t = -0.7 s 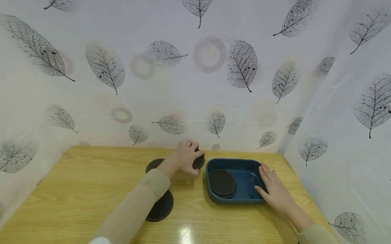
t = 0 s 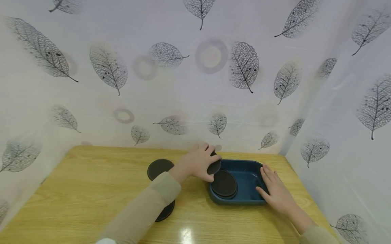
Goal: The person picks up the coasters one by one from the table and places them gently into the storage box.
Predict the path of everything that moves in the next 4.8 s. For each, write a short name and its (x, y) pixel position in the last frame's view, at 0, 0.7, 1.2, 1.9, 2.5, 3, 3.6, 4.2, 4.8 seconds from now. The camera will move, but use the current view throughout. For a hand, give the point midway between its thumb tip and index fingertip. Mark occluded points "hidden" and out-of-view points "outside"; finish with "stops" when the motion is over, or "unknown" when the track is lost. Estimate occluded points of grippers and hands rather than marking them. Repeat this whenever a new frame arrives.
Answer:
round black coaster: (210, 163) (227, 172) (234, 179) (231, 182) (226, 181) stops
left hand: (218, 167) (236, 177) (242, 184) (240, 188) (236, 185) (233, 182) (223, 177) (205, 172) (185, 170)

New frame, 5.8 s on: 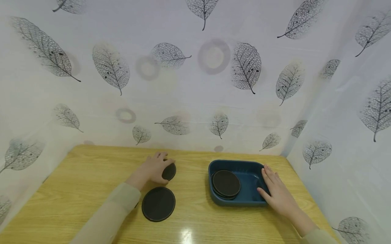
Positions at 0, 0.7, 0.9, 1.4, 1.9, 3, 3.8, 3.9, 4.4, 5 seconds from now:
round black coaster: (162, 170) (163, 170) (163, 170) (164, 171) (169, 170) (190, 166) (211, 172) (214, 174) (223, 176) (230, 179)
left hand: (171, 172) (171, 173) (171, 173) (171, 173) (176, 173) (196, 171) (218, 179) (221, 180) (230, 183) (238, 185)

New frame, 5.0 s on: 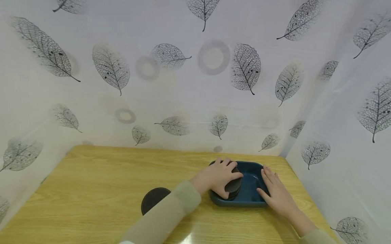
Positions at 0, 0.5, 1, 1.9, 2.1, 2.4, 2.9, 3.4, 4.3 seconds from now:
left hand: (237, 186) (239, 188) (238, 189) (234, 185) (231, 183) (223, 180) (209, 183) (194, 191) (174, 206)

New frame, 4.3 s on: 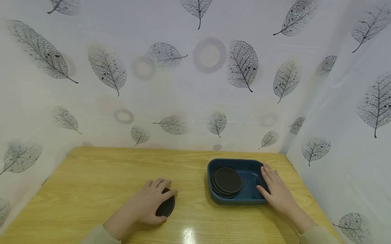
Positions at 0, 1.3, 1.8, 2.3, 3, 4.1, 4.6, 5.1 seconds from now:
round black coaster: (158, 204) (160, 202) (161, 199) (168, 194) (182, 186) (210, 179) (224, 179) (232, 179)
left hand: (173, 205) (171, 206) (172, 203) (177, 198) (192, 191) (218, 185) (233, 186) (241, 184)

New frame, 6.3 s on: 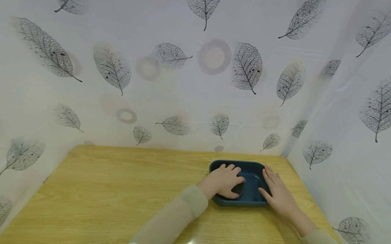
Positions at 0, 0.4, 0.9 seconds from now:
left hand: (242, 190) (240, 187) (232, 184)

